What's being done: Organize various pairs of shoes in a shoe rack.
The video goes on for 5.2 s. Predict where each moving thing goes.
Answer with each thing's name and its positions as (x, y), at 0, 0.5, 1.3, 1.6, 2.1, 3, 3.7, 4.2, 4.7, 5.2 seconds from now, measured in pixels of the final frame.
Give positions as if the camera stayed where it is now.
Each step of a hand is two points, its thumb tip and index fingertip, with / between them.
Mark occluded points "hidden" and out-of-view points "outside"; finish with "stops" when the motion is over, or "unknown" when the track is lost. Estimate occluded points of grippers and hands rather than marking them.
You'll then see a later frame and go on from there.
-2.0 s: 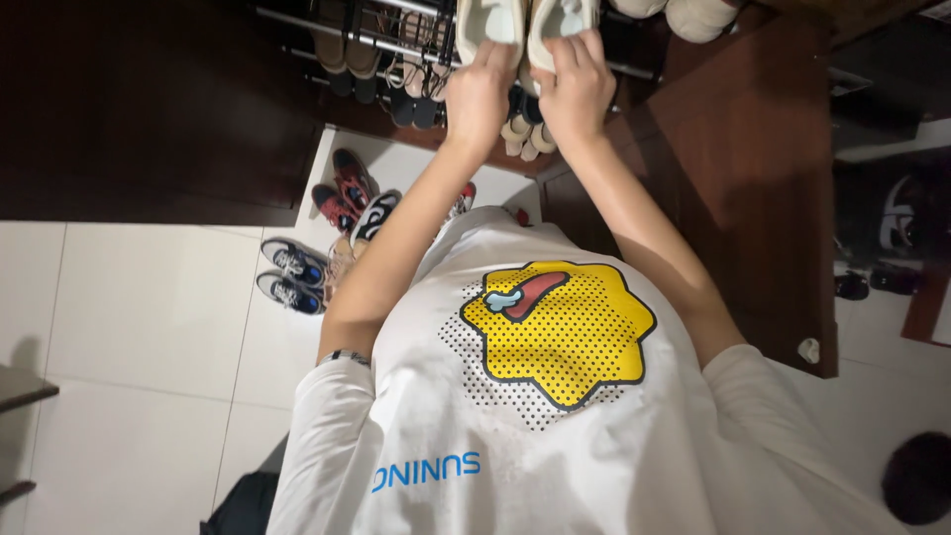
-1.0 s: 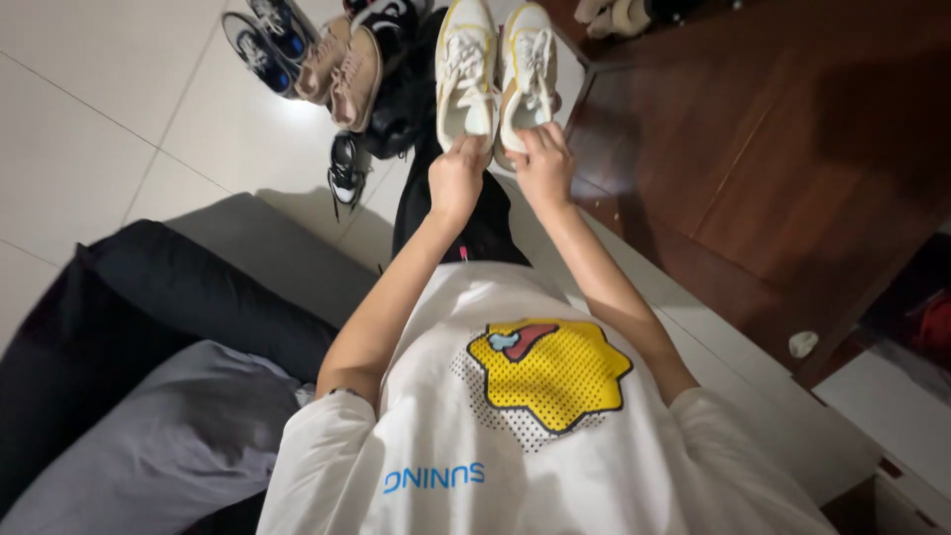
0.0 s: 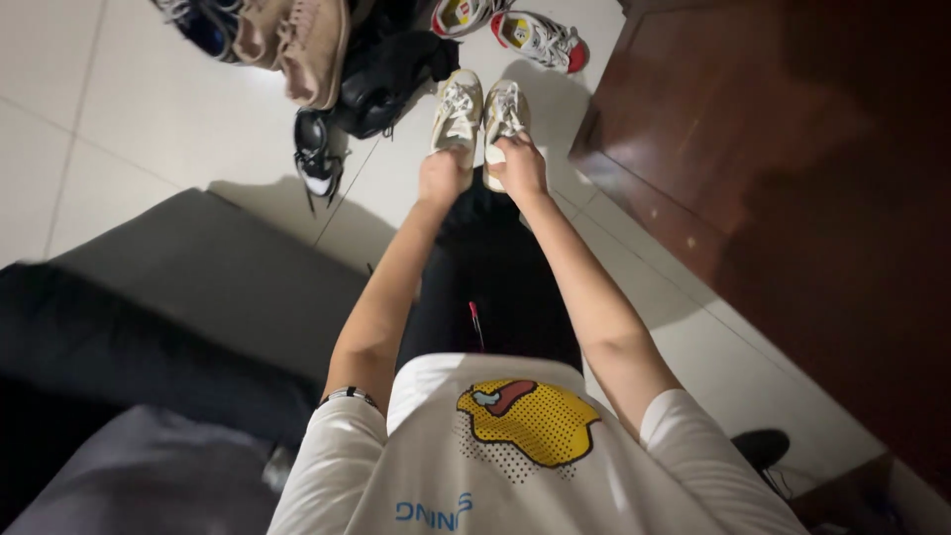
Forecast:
white sneaker with yellow trim: (456, 120) (504, 67) (480, 72) (482, 80) (487, 93) (495, 92) (486, 103) stops
white sneaker with yellow trim: (505, 125) (546, 88) (530, 160) stops
left hand: (464, 163)/(464, 151) (501, 127)/(503, 117) (491, 126)/(477, 115) (487, 130)/(480, 126) (482, 116)/(477, 98) (466, 124)/(470, 103) (462, 106)/(467, 107) (458, 106)/(470, 116) (460, 113)/(464, 123) (469, 131)/(462, 128)
right hand: (492, 164)/(494, 145) (514, 134)/(517, 120) (503, 95)/(489, 77) (493, 104)/(496, 88) (488, 120)/(493, 115) (496, 117)/(498, 97) (494, 126)/(484, 123) (485, 134)/(484, 136) (491, 161)/(489, 158) (492, 138)/(512, 124)

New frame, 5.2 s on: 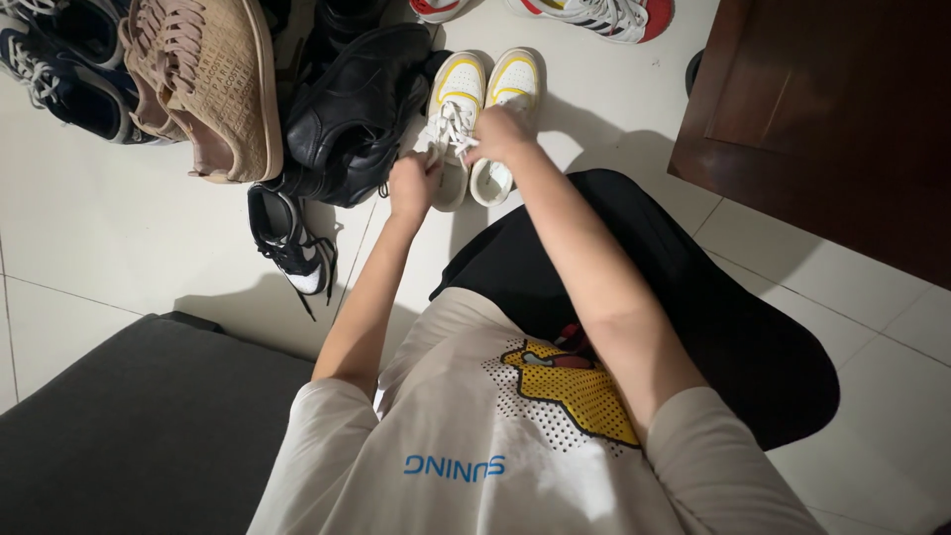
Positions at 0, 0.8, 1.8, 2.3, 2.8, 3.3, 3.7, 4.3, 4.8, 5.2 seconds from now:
left hand: (437, 164)/(428, 164) (437, 158)/(435, 159) (436, 162)/(411, 130) (455, 136)/(447, 137) (449, 141)/(444, 139) (448, 132)/(443, 134) (465, 152)/(453, 133) (461, 148)/(451, 141) (457, 145)/(448, 142) (454, 143)/(443, 143)
right hand: (466, 165)/(487, 144) (471, 136)/(479, 131) (475, 143)/(467, 121) (473, 133)/(471, 125) (478, 129)/(479, 132) (482, 133)/(480, 135) (463, 143)/(486, 127) (468, 120)/(482, 127) (471, 129)/(475, 135) (469, 140)/(472, 143)

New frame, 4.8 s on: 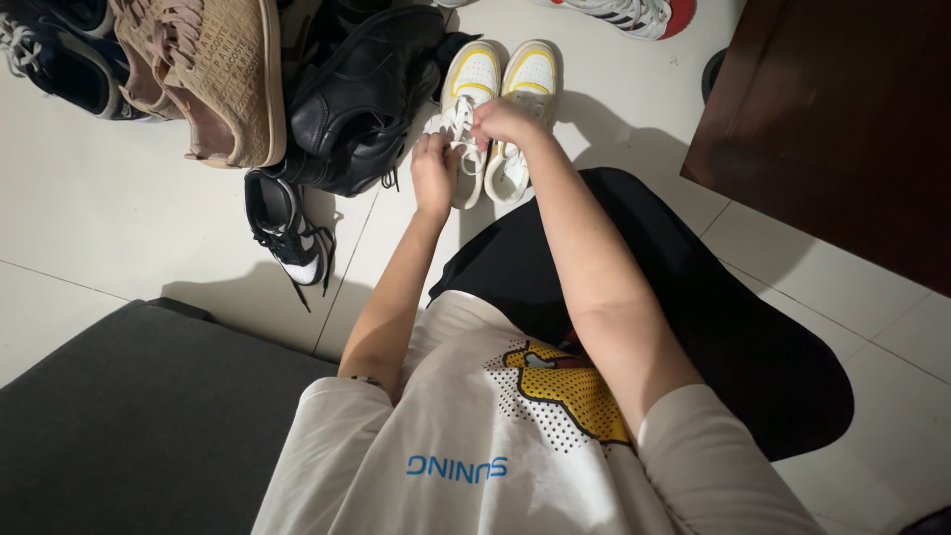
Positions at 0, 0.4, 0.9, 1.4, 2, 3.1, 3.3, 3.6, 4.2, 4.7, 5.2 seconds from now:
right hand: (472, 132)/(475, 138) (470, 143)/(473, 146) (467, 124)/(465, 104) (476, 129)/(472, 131) (473, 121)/(466, 119) (459, 143)/(472, 146) (455, 142)/(477, 145) (463, 151)/(473, 146) (482, 136)/(469, 136) (491, 122)/(479, 125) (463, 156)/(484, 126)

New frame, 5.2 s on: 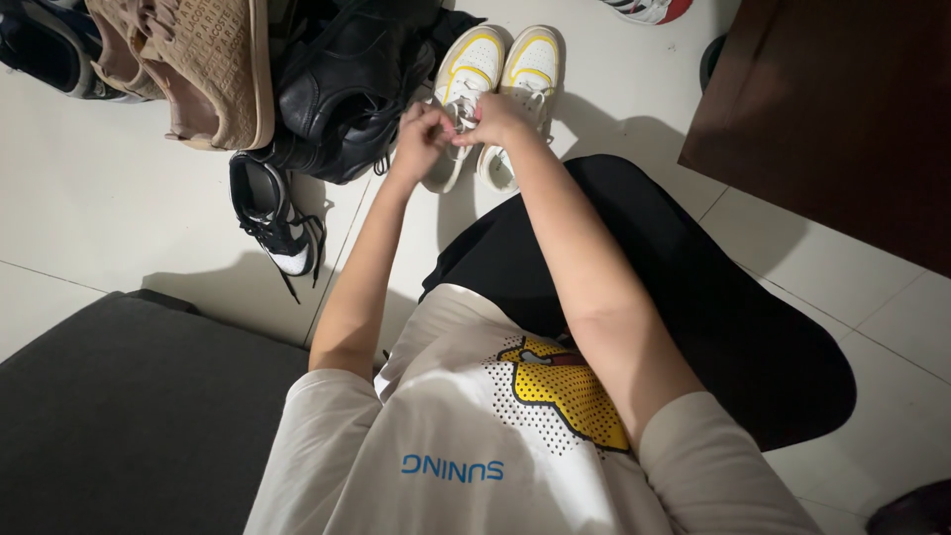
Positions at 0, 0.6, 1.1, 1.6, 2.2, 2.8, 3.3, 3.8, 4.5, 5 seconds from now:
left hand: (451, 134)/(448, 127) (458, 128)/(444, 136) (448, 139)/(433, 112) (433, 157)/(431, 152) (448, 160)/(432, 122) (452, 128)/(442, 112) (453, 129)/(444, 110) (452, 129)/(442, 109) (436, 128)/(434, 110) (441, 126)/(434, 106)
right hand: (459, 148)/(481, 118) (462, 147)/(482, 116) (456, 165)/(473, 157) (469, 170)/(472, 159) (464, 169)/(477, 152) (468, 140)/(471, 136) (476, 123)/(475, 126) (475, 119)/(475, 122) (473, 155)/(476, 150) (512, 124)/(510, 134)

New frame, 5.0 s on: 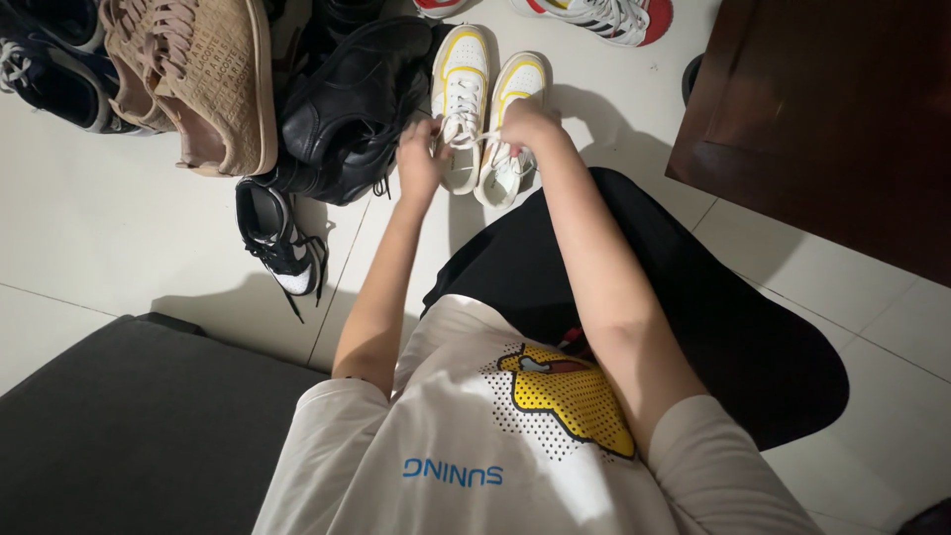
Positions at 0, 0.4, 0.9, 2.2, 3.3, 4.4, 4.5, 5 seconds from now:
left hand: (441, 144)/(434, 125) (456, 135)/(441, 127) (438, 115)/(444, 123) (445, 118)/(448, 119) (455, 130)/(453, 112) (465, 142)/(451, 126) (466, 138)/(452, 126) (449, 160)/(442, 160)
right hand: (511, 139)/(509, 149) (471, 158)/(499, 141) (490, 145)/(491, 139) (469, 138)/(468, 132) (461, 127)/(462, 118) (459, 120)/(463, 115) (466, 119)/(467, 114) (494, 105)/(500, 109)

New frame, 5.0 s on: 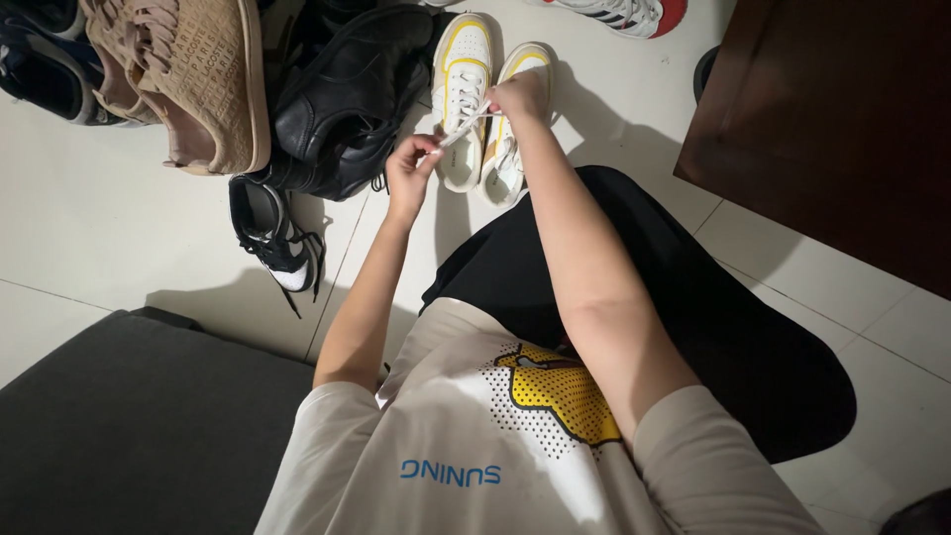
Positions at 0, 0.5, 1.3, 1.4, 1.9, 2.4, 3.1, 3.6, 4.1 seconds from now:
white sneaker with yellow trim: (462, 101) (461, 103) (451, 97) (448, 95) stops
left hand: (443, 151)/(437, 151) (445, 115)/(442, 120) (443, 103)/(444, 107) (448, 110)/(439, 98) (430, 107)/(426, 100) (438, 107)/(436, 106) (435, 106)/(431, 103) (450, 134)/(442, 121) (445, 133)/(441, 128)
right hand: (489, 92)/(495, 96) (467, 77)/(469, 77) (474, 81)/(467, 69) (465, 84)/(455, 73) (442, 113)/(438, 97) (446, 122)/(442, 111) (442, 109)/(445, 105) (439, 114)/(443, 111) (447, 101)/(451, 97)

